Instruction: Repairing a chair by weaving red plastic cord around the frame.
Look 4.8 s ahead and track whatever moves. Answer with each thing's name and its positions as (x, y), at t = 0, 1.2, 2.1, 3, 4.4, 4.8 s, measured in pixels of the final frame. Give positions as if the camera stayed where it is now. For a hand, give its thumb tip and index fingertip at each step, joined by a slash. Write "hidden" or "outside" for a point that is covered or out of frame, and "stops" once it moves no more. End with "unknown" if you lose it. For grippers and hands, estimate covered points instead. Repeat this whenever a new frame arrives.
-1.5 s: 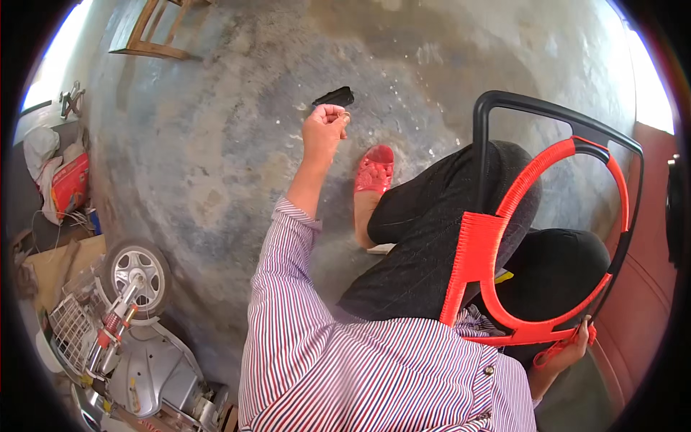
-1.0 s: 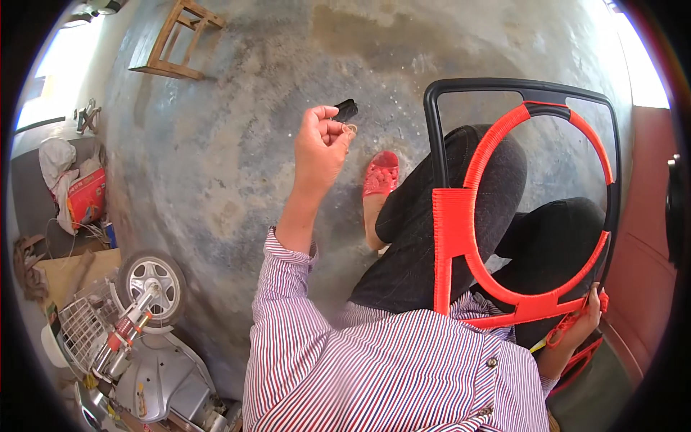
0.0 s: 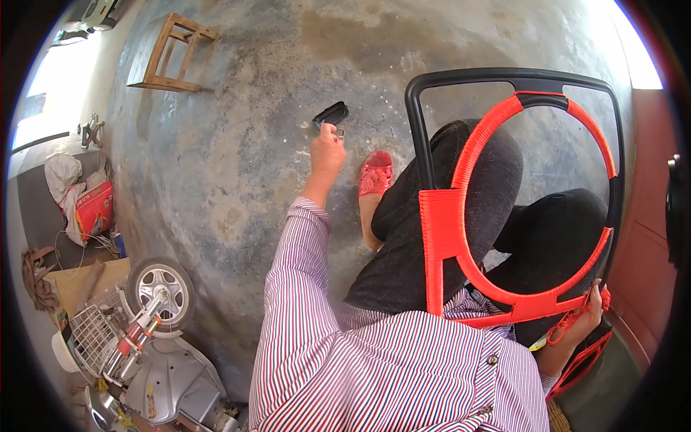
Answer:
black chair frame woven with red cord: (457, 197) (476, 217) (482, 229) (489, 234) (486, 215) (484, 223)
small black plastic tray: (331, 114) (331, 114) (331, 114) (331, 118) (336, 130) (337, 130)
thin tan rubber band: (339, 133) (339, 135) (339, 136) (341, 136) (340, 155) (343, 149)
left hand: (340, 140)/(333, 130) (334, 141)/(330, 133) (334, 141)/(328, 132) (334, 140)/(327, 131) (339, 158)/(333, 147) (342, 149)/(335, 140)

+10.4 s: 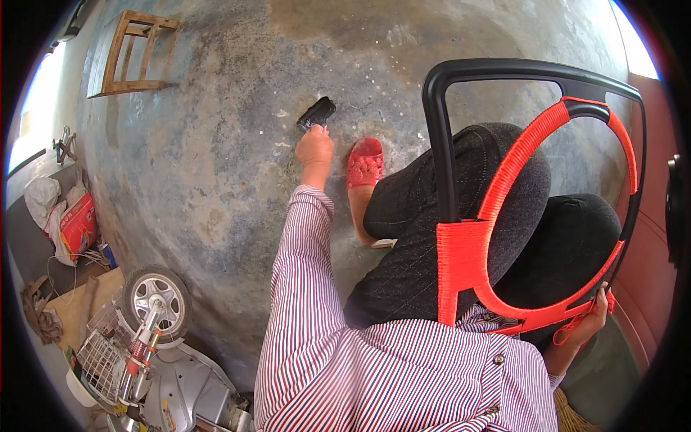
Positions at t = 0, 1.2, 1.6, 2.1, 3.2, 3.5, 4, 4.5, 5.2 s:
black chair frame woven with red cord: (483, 224) (485, 220) (485, 221) (484, 225) (483, 229) (482, 233) (482, 233) (483, 235) (485, 238)
small black plastic tray: (316, 114) (314, 125) (313, 124) (313, 122) (311, 127) stops
thin tan rubber band: hidden hidden (327, 136) (328, 130) (312, 104) (314, 105) (313, 106) (315, 104) (319, 103)
left hand: (326, 131)/(321, 135) (325, 143)/(320, 143) (326, 138)/(322, 139) (328, 133)/(322, 134) (307, 105)/(304, 106) stops

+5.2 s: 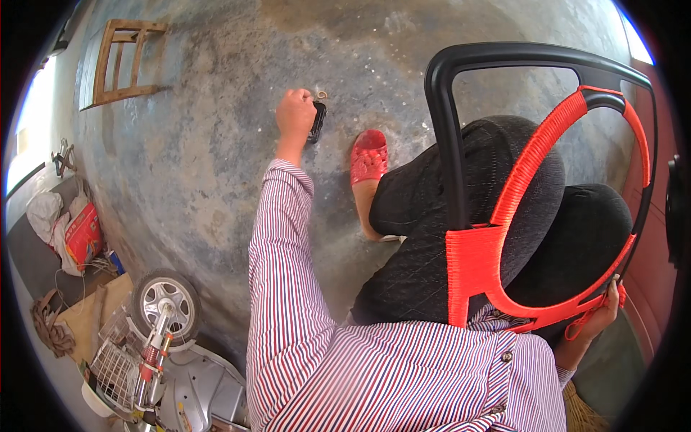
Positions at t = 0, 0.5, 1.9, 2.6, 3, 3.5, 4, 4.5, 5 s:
black chair frame woven with red cord: (498, 229) (500, 238) (503, 244) (505, 246) (504, 246) (503, 247) (502, 247) (500, 249) (499, 242)

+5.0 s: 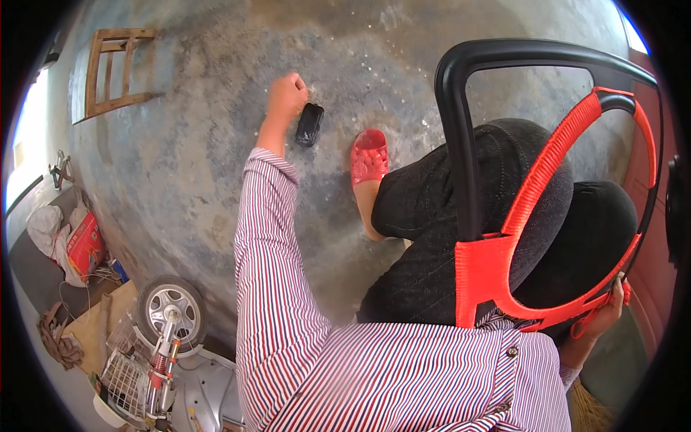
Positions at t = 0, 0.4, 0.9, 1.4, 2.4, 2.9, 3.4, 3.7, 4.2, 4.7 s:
black chair frame woven with red cord: (507, 239) (506, 200) (510, 203) (513, 220) (517, 227) (521, 230) stops
left hand: (304, 90)/(302, 90) (301, 92)/(301, 90) (306, 93)/(307, 89) (312, 92)/(314, 89) (317, 101)/(319, 99) (319, 101)/(321, 99) (322, 102)/(323, 101) stops

